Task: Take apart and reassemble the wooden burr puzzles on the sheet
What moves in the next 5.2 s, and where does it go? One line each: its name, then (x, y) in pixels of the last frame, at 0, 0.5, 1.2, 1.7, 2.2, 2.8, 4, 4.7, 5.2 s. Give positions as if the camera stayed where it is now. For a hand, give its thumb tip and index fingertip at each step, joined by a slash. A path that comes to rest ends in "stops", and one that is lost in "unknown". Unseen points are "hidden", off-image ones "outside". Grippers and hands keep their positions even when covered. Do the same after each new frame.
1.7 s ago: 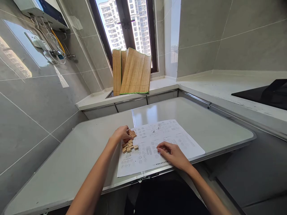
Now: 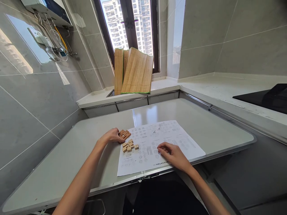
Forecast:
dark wooden puzzle piece with closed slot: (127, 136) (136, 138) (153, 142) (154, 151) (154, 151) (153, 152) (158, 150) stops
dark wooden notched puzzle piece: (124, 134) (134, 136) (151, 139) (152, 145) stops
dark wooden puzzle piece with T-shaped notch: (122, 132) (131, 133) (149, 136) (149, 142) (147, 141) (142, 150) (138, 153) (147, 140) (149, 140)
right hand: (159, 149)/(158, 150) (159, 149)/(158, 151) (158, 148)/(157, 150) (158, 148)/(156, 150) (158, 148)/(157, 150) (157, 148)/(156, 150) (157, 154)/(156, 141) stops

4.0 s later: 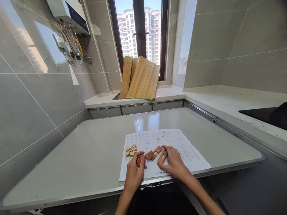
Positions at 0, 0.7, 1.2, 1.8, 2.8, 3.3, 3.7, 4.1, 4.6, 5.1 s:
dark wooden puzzle piece with closed slot: (162, 157) (163, 156) (164, 156) (167, 153) (170, 160) (161, 173) (163, 174) (163, 176) (168, 175) (167, 177)
dark wooden notched puzzle piece: (157, 152) (157, 152) (157, 152) (159, 152) (159, 162) (166, 173) (166, 173) (165, 174) stops
dark wooden puzzle piece with T-shaped notch: (145, 157) (154, 145) (156, 146) (153, 148) stops
left hand: (145, 157)/(145, 153) (151, 145)/(152, 145) (153, 147)/(153, 148) (158, 156)/(157, 157) (154, 159)/(150, 168) (159, 166)/(155, 176) (159, 168)/(158, 179) (160, 170)/(160, 181) (160, 171)/(162, 182) (161, 171)/(164, 179)
right hand: (161, 161)/(161, 148) (163, 161)/(163, 148) (163, 161)/(163, 148) (164, 158)/(167, 146) (171, 178)/(169, 148) (165, 192)/(158, 154) (162, 193)/(158, 156) (166, 193)/(159, 158) (171, 195)/(162, 158) (166, 204)/(160, 159)

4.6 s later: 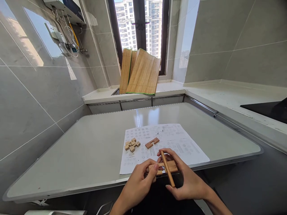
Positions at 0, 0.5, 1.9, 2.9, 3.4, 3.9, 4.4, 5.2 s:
dark wooden puzzle piece with closed slot: (167, 168) (167, 170) (146, 153) (140, 150) (138, 153) (152, 152) (156, 160) (156, 163)
dark wooden notched puzzle piece: (164, 168) (164, 168) (145, 157) (146, 160) (147, 160) (150, 160) (151, 165) (153, 165)
dark wooden puzzle piece with T-shaped notch: (152, 143) (152, 143) (152, 142) (150, 142) (150, 148) (148, 153) (150, 159) (149, 162)
left hand: (159, 164)/(161, 174) (161, 164)/(163, 172) (145, 157)/(149, 159) (146, 156)/(148, 152) (146, 157)/(148, 154) (152, 162)/(157, 159) (154, 168)/(158, 176) (151, 169)/(151, 169)
right hand: (170, 187)/(161, 151) (165, 196)/(159, 152) (153, 143)/(155, 145) (158, 143)/(157, 148) (158, 146)/(155, 152) (156, 152)/(156, 160) (158, 161)/(150, 162) (158, 163)/(155, 173)

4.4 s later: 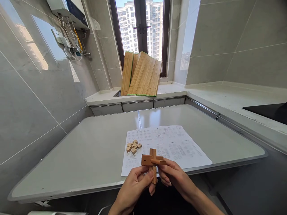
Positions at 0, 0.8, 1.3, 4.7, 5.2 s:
dark wooden puzzle piece with closed slot: (158, 162) (157, 165) (172, 133) (176, 126) (176, 126)
dark wooden notched puzzle piece: (153, 167) (154, 168) (172, 133) (176, 126) (176, 126)
dark wooden puzzle piece with T-shaped notch: (152, 161) (151, 164) (172, 133) (176, 126) (176, 126)
left hand: (156, 170)/(160, 178) (153, 171)/(153, 171) (144, 163)/(144, 164) unknown
right hand: (160, 163)/(152, 164) (160, 165)/(157, 175) (176, 132)/(177, 141) unknown

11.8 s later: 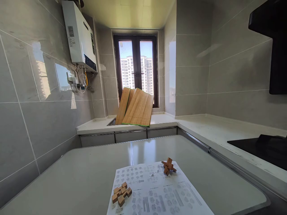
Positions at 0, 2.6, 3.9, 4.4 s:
light wooden notched block: (125, 196) (125, 196) (131, 200) (130, 192)

